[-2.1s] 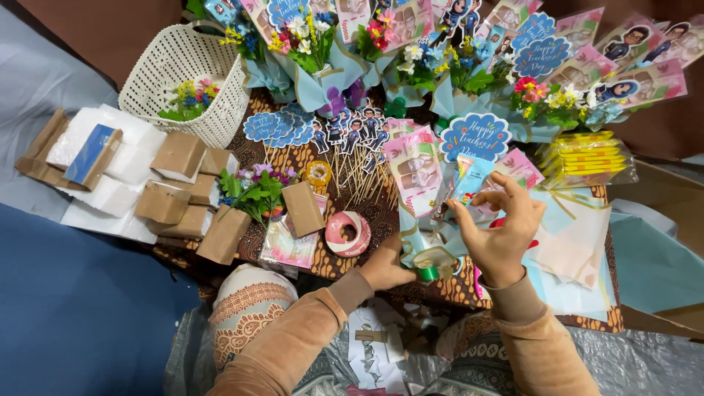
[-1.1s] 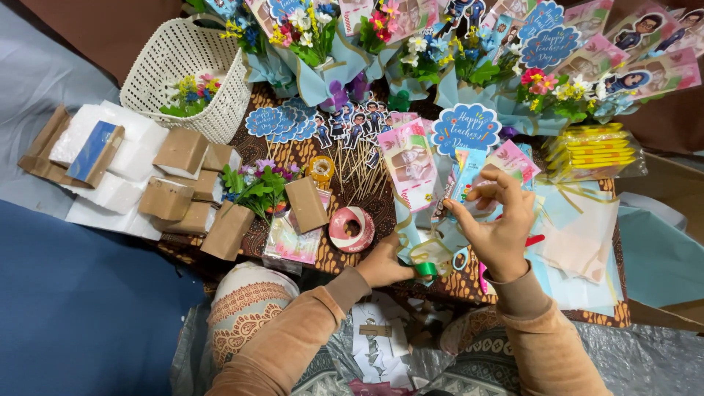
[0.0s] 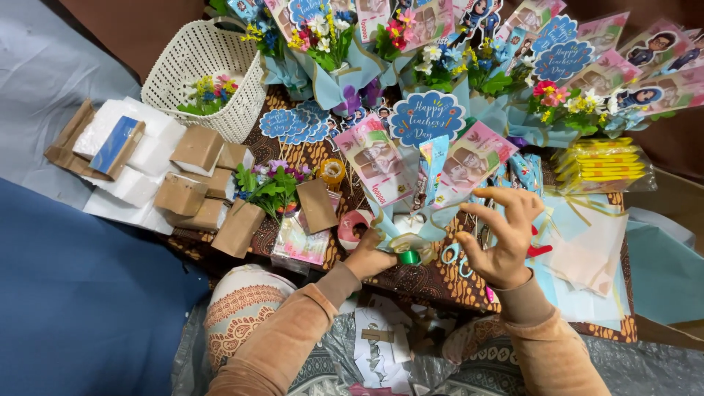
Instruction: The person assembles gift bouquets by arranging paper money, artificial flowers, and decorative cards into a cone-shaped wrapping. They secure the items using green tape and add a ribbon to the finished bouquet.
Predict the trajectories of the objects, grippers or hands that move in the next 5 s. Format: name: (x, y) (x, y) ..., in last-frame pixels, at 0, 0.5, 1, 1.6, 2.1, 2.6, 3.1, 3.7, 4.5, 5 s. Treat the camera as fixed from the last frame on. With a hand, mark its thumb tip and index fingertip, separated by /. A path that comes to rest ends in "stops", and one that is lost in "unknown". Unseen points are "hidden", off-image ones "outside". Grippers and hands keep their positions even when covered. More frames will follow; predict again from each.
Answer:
money bouquet in blue wrapping: (420, 183) (430, 190) (450, 201) (441, 199) (412, 171) (328, 139) (322, 134) (391, 153) (433, 196) (410, 235)
light blue snack packet: (430, 172) (444, 179) (460, 187) (453, 187) (422, 150) (327, 114) (324, 108) (395, 128) (440, 183) (416, 222)
left hand: (393, 232)/(402, 230) (401, 268)/(404, 242) (423, 268)/(433, 243) (429, 286)/(423, 250) (405, 261)/(398, 220) (351, 234)/(341, 199) (348, 234)/(340, 197) (392, 260)/(386, 221) (419, 285)/(408, 226) (392, 271)/(399, 238)
right hand: (459, 233)/(460, 211) (476, 212)/(465, 179) (442, 209)/(463, 193) (443, 208)/(455, 190) (488, 186)/(470, 175) (441, 200)/(442, 197) (418, 197)/(420, 192) (429, 227)/(429, 203) (435, 280)/(437, 234) (418, 301)/(425, 258)

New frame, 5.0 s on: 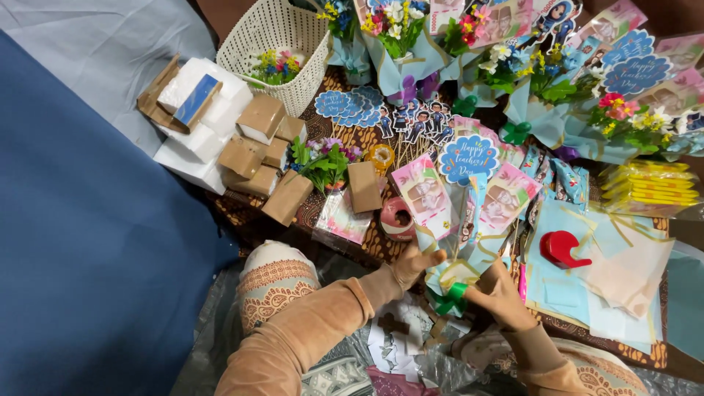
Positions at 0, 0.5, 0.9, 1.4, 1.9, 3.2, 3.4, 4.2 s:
money bouquet in blue wrapping: (462, 222) (465, 165) (440, 139) (436, 121) (468, 145) (532, 207) (528, 209) (517, 217)
light blue snack packet: (472, 209) (477, 150) (457, 126) (448, 107) (473, 130) (549, 203) (548, 206) (539, 223)
purple artificial flower sprig: (330, 161) (330, 161) (330, 161) (330, 157) hidden (567, 252) (525, 243) (458, 243)
left hand: (445, 252)/(449, 224) (445, 264)/(449, 218) (418, 247)/(413, 190) (416, 231)/(407, 183) (437, 244)/(437, 198) (482, 267)/(491, 213) (463, 270)/(472, 223) (444, 242)/(461, 248)
right hand: (461, 287)/(471, 247) (506, 261)/(487, 196) (334, 190)/(334, 182) (335, 185)/(344, 186) (490, 200)/(496, 195) (544, 257)/(547, 248) (530, 252)/(539, 252) (493, 257)/(497, 242)

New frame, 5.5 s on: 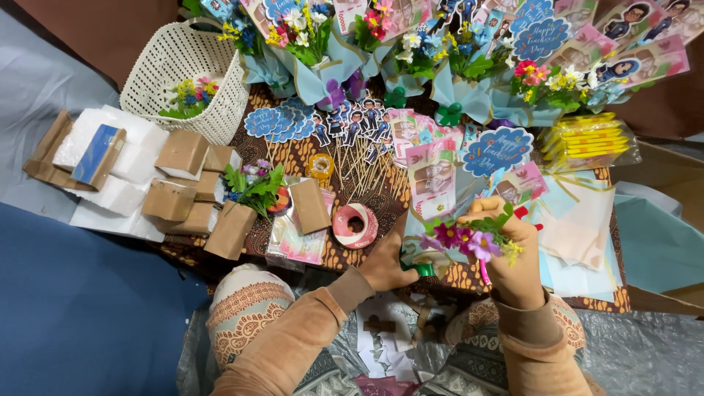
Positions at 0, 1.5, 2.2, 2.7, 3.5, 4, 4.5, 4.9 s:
light blue snack packet: (480, 194) (472, 194) (474, 194) (465, 191) hidden hidden (505, 187) (497, 181)
purple artificial flower sprig: (471, 236) (442, 233) (441, 228) (429, 225) (436, 217) (419, 224) (415, 233) (405, 248)
left hand: (422, 270)/(424, 210) (424, 264)/(421, 207) (423, 265)/(421, 205) (415, 253)/(414, 205) (429, 264)/(429, 223) (410, 286)/(415, 252) (399, 290)/(405, 246) (398, 290)/(406, 245)
right hand: (472, 224)/(467, 213) (443, 228)/(457, 252) (441, 225)/(458, 253) (438, 231)/(453, 255) (441, 239)/(450, 189) (440, 233)/(443, 232) (424, 235)/(431, 231) (407, 240)/(417, 242)

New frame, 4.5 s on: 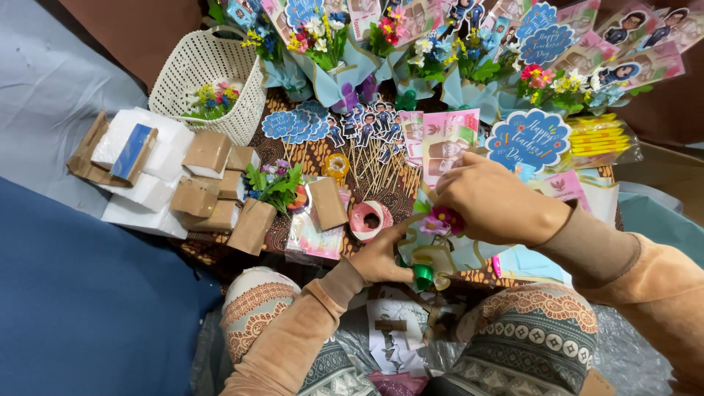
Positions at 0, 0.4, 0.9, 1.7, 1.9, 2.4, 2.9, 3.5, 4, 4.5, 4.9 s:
money bouquet in blue wrapping: (479, 198) (473, 193) (472, 192) (382, 114) (291, 96) (274, 101) (139, 141) (81, 161) (83, 149) (117, 141) (142, 136)
light blue snack packet: (525, 174) (516, 169) (515, 173) (395, 87) (293, 54) (288, 75) (106, 107) (49, 134) (56, 124) (90, 111) (121, 103)
purple artificial flower sprig: (440, 219) (431, 233) (427, 241) (356, 149) (277, 138) (287, 163) (175, 178) (147, 205) (144, 195) (171, 183) (191, 175)
purple artificial flower sprig: hidden hidden hidden (253, 187) (253, 187) (253, 187) (253, 187) (253, 187) (253, 187) (253, 187) (274, 201)
left hand: (426, 273)/(430, 232) (424, 275)/(429, 232) (426, 273)/(429, 230) (376, 211)/(363, 170) (326, 190)/(302, 159) (317, 190)/(289, 159) (262, 179)/(226, 167) (228, 193)/(200, 187) (228, 180)/(197, 173) (240, 185)/(196, 179) (255, 175)/(208, 167)
right hand: (449, 220)/(456, 216) (433, 225)/(443, 227) (430, 228)/(440, 228) (536, 141)/(532, 142) (410, 178)/(410, 172) (368, 204)/(369, 199) (355, 198)/(352, 191) (290, 204)/(297, 203) (270, 183)/(274, 185) (345, 195)/(325, 180) (300, 232)/(309, 227)

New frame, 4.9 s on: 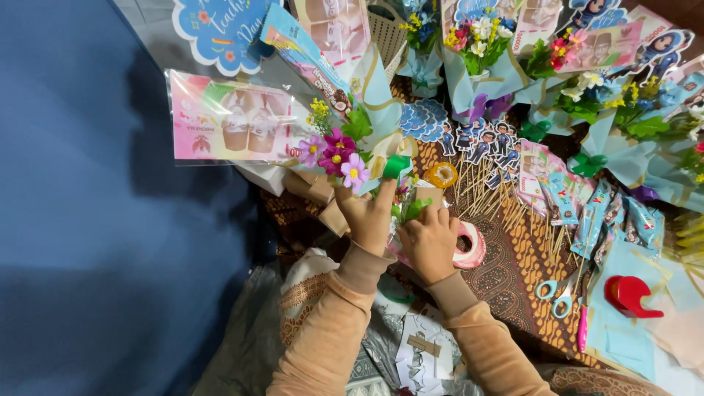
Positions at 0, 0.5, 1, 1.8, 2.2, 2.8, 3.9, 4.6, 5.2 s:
money bouquet in blue wrapping: (310, 97) (316, 95) (423, 106) (507, 144) (583, 189) (586, 217) (603, 239) (608, 251) (599, 256)
light blue snack packet: (306, 59) (312, 59) (422, 84) (518, 131) (604, 179) (610, 206) (635, 235) (636, 247) (626, 257)
purple artificial flower sprig: (337, 148) (341, 146) (413, 158) (484, 195) (543, 228) (548, 248) (566, 265) (560, 274) (547, 282)
purple artificial flower sprig: (409, 201) (421, 195) (571, 236) (561, 262) (687, 237) outside outside (691, 279) outside
left hand: (398, 169)/(354, 145) (398, 176)/(362, 152) (457, 202)/(440, 174) (501, 227)/(486, 233) (554, 259)/(555, 239) (538, 269)/(546, 246) (557, 285)/(565, 258) (568, 293)/(574, 268) (552, 254)/(557, 254)
right hand: (398, 233)/(410, 231) (412, 225)/(417, 225) (559, 267)/(563, 265) (539, 284)/(545, 286) (639, 265)/(649, 264) (689, 292)/(702, 286) (660, 271)/(663, 286) (627, 296)/(629, 293) (635, 300)/(642, 296)

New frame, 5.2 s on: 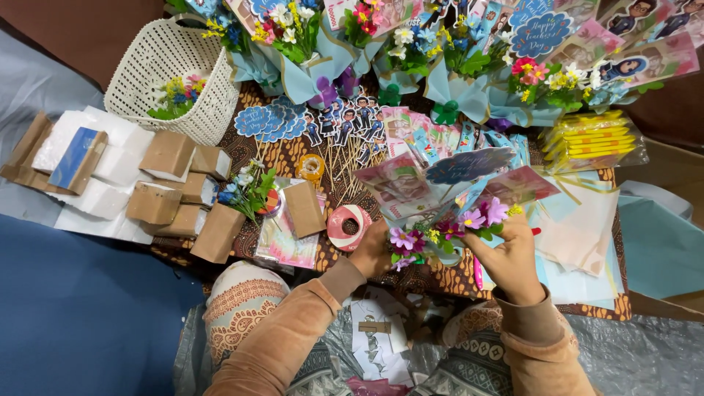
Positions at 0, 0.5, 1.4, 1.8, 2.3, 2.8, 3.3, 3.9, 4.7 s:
money bouquet in blue wrapping: (444, 202) (442, 200) (436, 194) (439, 189) (437, 192) (438, 178) (420, 157) (432, 165) (395, 191)
light blue snack packet: (464, 196) (458, 193) (448, 187) (451, 181) (450, 186) (449, 162) (428, 128) (442, 147) (399, 178)
purple artificial flower sprig: (409, 242) (407, 241) (400, 234) (402, 230) (401, 231) (402, 211) (392, 179) (395, 191) (369, 231)
purple artificial flower sprig: (481, 218) (477, 219) (454, 221) (452, 218) (454, 220) (443, 203) (429, 171) (437, 190) (405, 217)
left hand: (402, 215)/(414, 212) (398, 214)/(410, 217) (392, 216)/(403, 221) (398, 220)/(407, 225) (396, 218)/(403, 223) (398, 246)/(400, 219) (397, 235)/(390, 206) (400, 236)/(402, 215) (372, 195)/(360, 187)
right hand: (469, 236)/(472, 231) (465, 230)/(468, 221) (446, 236)/(447, 238) (448, 232)/(457, 238) (443, 231)/(446, 225) (473, 215)/(475, 199) (432, 232)/(437, 204) (418, 240)/(422, 218) (409, 257)/(410, 231)

